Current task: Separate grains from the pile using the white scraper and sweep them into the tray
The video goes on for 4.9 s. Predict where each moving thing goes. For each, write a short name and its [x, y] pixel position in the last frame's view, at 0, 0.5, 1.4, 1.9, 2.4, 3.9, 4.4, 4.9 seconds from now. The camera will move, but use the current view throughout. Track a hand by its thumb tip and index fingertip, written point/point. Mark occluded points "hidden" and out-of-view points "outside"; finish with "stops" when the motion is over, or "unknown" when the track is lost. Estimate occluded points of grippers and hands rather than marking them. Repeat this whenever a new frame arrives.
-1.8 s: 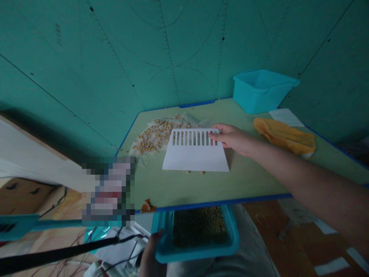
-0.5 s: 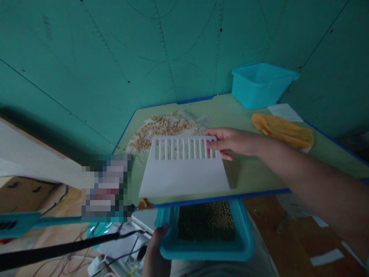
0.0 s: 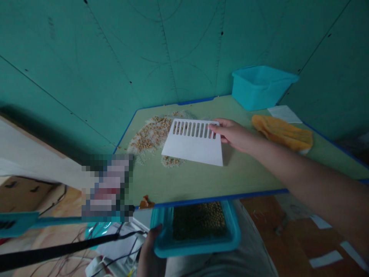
white slotted scraper: [194, 142] [193, 143] [192, 154] [195, 145] [215, 147] [194, 147] [193, 136] [189, 137]
teal tray with grains: [197, 227] [196, 227] [197, 228] [197, 228] hidden [194, 233] [195, 237] [186, 231]
small clump of grains: [171, 161] [171, 162] [168, 178] stops
right hand: [207, 127]/[206, 128] [206, 128]/[205, 129] [202, 137]/[202, 137] [208, 128]/[209, 129] [225, 131]/[223, 131] [212, 133]/[208, 130] [216, 119]/[213, 121] [212, 123]/[210, 122]

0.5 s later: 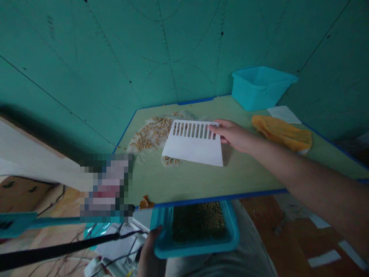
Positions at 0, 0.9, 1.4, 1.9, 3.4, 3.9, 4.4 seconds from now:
white slotted scraper: [194, 143] [192, 154] [195, 145] [215, 147] [194, 147] [194, 136] [190, 137]
teal tray with grains: [196, 227] [197, 228] [197, 228] hidden [194, 232] [195, 237] [186, 231]
small clump of grains: [171, 162] [168, 178] stops
right hand: [206, 128]/[205, 129] [203, 137]/[202, 137] [208, 127]/[209, 129] [225, 130]/[223, 131] [212, 133]/[208, 130] [217, 118]/[213, 121] [213, 123]/[210, 122]

